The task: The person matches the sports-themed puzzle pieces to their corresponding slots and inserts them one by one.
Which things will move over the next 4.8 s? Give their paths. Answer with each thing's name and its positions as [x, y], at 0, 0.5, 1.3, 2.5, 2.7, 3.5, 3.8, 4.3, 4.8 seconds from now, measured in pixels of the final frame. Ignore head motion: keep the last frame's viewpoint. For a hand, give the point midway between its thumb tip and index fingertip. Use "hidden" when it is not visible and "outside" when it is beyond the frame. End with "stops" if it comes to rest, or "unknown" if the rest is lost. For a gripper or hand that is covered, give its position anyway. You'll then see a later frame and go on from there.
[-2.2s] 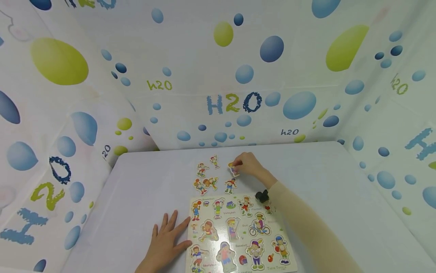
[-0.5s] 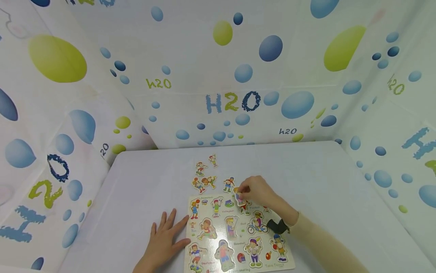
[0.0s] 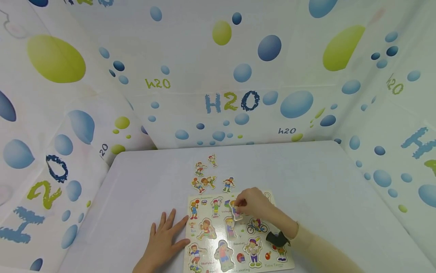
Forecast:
golfer puzzle piece: [236, 210] [234, 223] [231, 227] [231, 228] stops
right hand: [230, 210] [228, 221] [225, 226] [224, 227] [224, 227] [224, 228] [224, 227] [224, 216] [220, 169]

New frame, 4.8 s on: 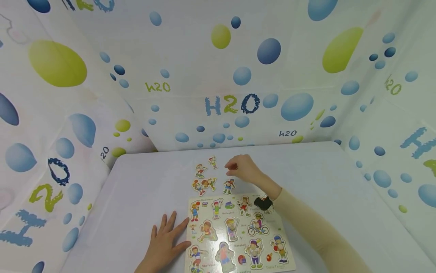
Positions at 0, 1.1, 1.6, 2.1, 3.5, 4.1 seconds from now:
volleyball player puzzle piece: [213, 162] [213, 162] [213, 165] [213, 165] [220, 165] [223, 175]
right hand: [220, 170] [211, 158] [209, 162] [207, 164] [214, 163] [217, 175]

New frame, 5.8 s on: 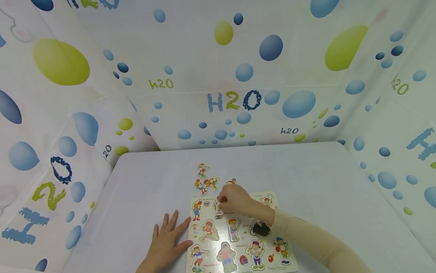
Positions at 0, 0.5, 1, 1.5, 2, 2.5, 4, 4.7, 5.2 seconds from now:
right hand: [214, 204] [213, 208] [213, 208] [213, 210] [213, 210] [215, 211] [224, 181] [224, 185] [224, 185]

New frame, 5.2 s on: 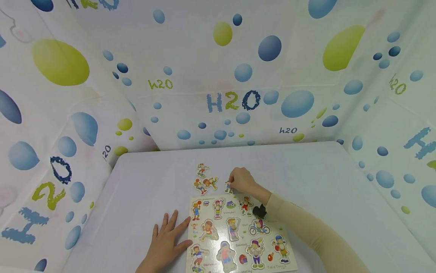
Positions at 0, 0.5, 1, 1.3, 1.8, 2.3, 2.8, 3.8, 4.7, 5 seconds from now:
skater in blue puzzle piece: [230, 186] [230, 185] [229, 186] [224, 192] [218, 205] [211, 215] [207, 214] [218, 232] [226, 255] [227, 256]
right hand: [224, 185] [225, 184] [223, 184] [218, 191] [212, 204] [204, 214] [201, 215] [210, 230] [219, 256] [218, 256]

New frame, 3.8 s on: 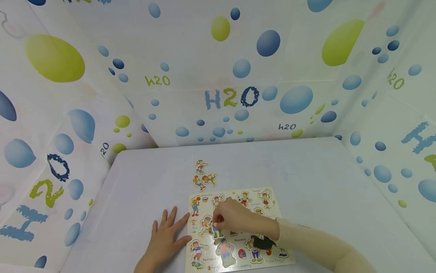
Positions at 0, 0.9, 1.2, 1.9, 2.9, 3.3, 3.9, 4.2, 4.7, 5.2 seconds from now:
skater in blue puzzle piece: [217, 228] [225, 251] stops
right hand: [209, 226] [218, 252] [217, 252] [218, 252] [261, 218] [273, 217] stops

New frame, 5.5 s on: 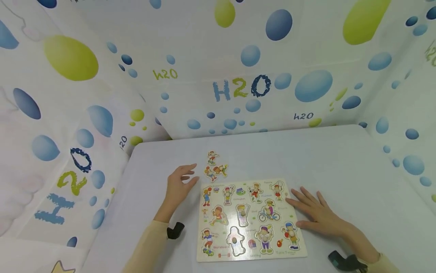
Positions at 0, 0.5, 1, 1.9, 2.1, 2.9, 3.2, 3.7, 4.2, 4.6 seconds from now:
skateboarder puzzle piece: [213, 158] [213, 158] [213, 158] [212, 160] [212, 159] [212, 160] [213, 160] [213, 161] [209, 162] [206, 166]
left hand: [192, 171] [194, 157] [202, 152] [208, 155] [208, 155] [208, 155] [208, 156] [209, 156] [204, 156] [201, 160]

